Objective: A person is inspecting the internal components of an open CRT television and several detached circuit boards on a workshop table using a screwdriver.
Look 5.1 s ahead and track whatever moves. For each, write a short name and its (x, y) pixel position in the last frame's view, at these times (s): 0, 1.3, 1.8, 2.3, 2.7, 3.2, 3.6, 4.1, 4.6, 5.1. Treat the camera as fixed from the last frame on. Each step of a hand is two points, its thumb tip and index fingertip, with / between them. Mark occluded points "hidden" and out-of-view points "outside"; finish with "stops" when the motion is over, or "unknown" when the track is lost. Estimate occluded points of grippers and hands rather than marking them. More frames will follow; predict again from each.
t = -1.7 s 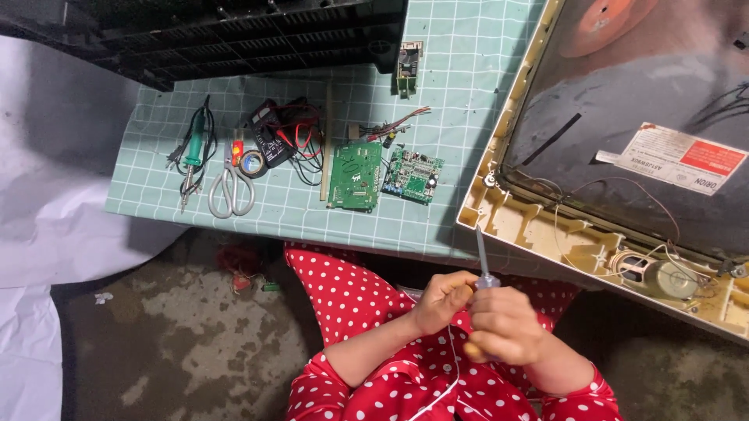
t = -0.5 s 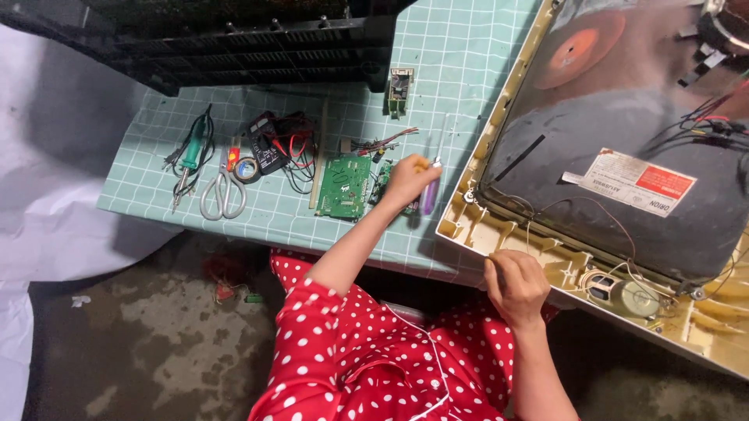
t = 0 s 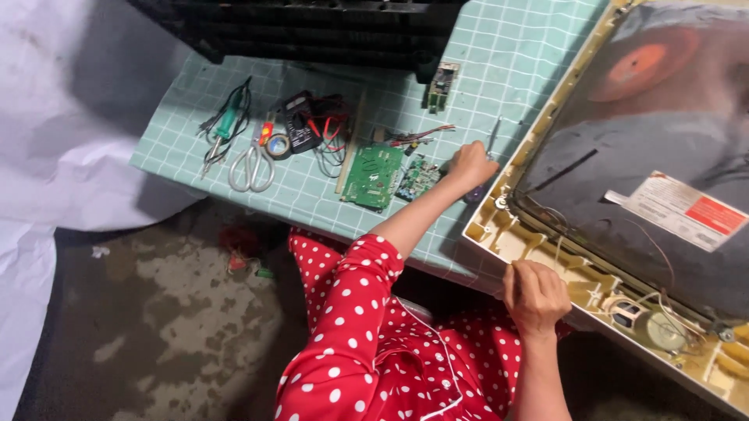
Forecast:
left hand: (494, 166)/(482, 162) (305, 139)/(283, 125) (306, 132)/(279, 114) (281, 156)/(252, 145) (276, 176)/(255, 165) (276, 153)/(264, 136) (278, 146)/(267, 136) (277, 142)/(264, 131) (280, 126)/(272, 111) (366, 175)/(356, 157)
right hand: (511, 265)/(516, 264) (519, 265)/(521, 269) (523, 267)/(521, 271) (523, 268)/(522, 270) (527, 267)/(524, 271) (529, 268)/(524, 271) (530, 269)/(525, 272) (530, 269)/(526, 271) (530, 269)/(526, 272) (525, 267)/(522, 270)

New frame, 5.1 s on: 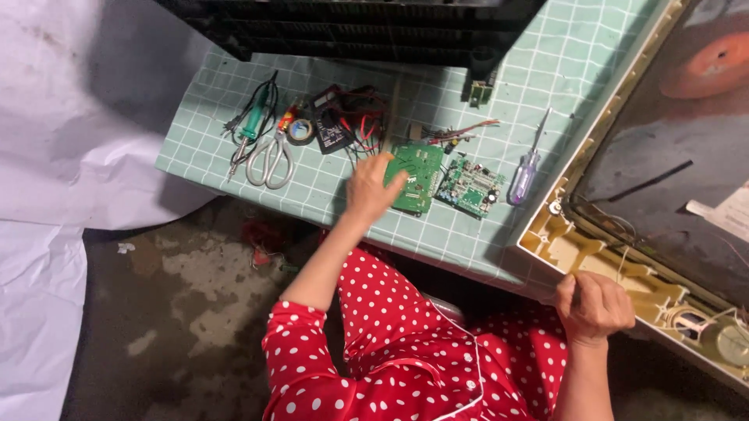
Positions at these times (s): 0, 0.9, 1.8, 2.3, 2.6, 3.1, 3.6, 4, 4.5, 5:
large flat green circuit board: (412, 178) (396, 150) (388, 188) (400, 197) (403, 195) (398, 199) stops
green circuit board with blue terminals: (470, 186) (470, 186) (470, 186) (470, 186) (470, 186) (476, 182) (489, 182) stops
small metal-framed circuit module: (482, 88) (482, 88) (482, 88) (482, 88) (482, 88) (482, 88) (482, 88) (484, 72) (451, 104) (445, 119)
left hand: (403, 173)/(391, 155) (384, 176)/(380, 168) (362, 207)/(361, 198) (405, 228)/(400, 217) (427, 227)/(416, 207) (466, 207)/(462, 180) (490, 129)/(468, 107) (492, 92)/(467, 73) (438, 100)/(436, 96) (426, 108)/(429, 106)
right hand: (581, 274)/(577, 277) (566, 274)/(567, 275) (575, 274)/(573, 277) (578, 274)/(573, 277) (565, 273)/(567, 274) stops

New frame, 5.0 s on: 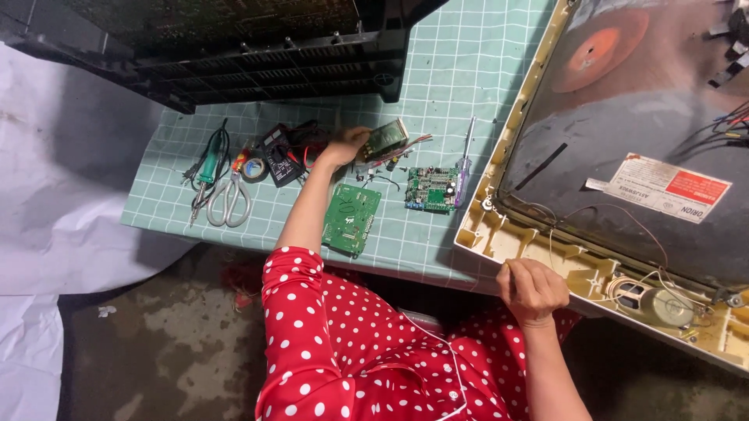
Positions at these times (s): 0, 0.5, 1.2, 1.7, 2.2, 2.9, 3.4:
black multimeter with leads: (281, 156) (281, 156) (281, 156) (275, 148) (265, 145) (252, 186) (231, 192)
large flat green circuit board: (349, 219) (349, 219) (349, 219) (349, 219) (349, 219) (349, 219) (331, 206)
small metal-framed circuit module: (385, 138) (402, 135) stops
left hand: (369, 131)/(372, 129) (386, 124)/(386, 123) (298, 143)/(291, 132) (294, 157)/(256, 150) (286, 159)/(229, 156) (251, 201)/(242, 199) (228, 215)/(215, 206)
right hand: (506, 263)/(509, 263) (509, 264)/(511, 263) (513, 262)/(511, 263) (516, 261)/(512, 262) (507, 262)/(509, 263) (376, 276)/(380, 256) (339, 239)/(340, 219)

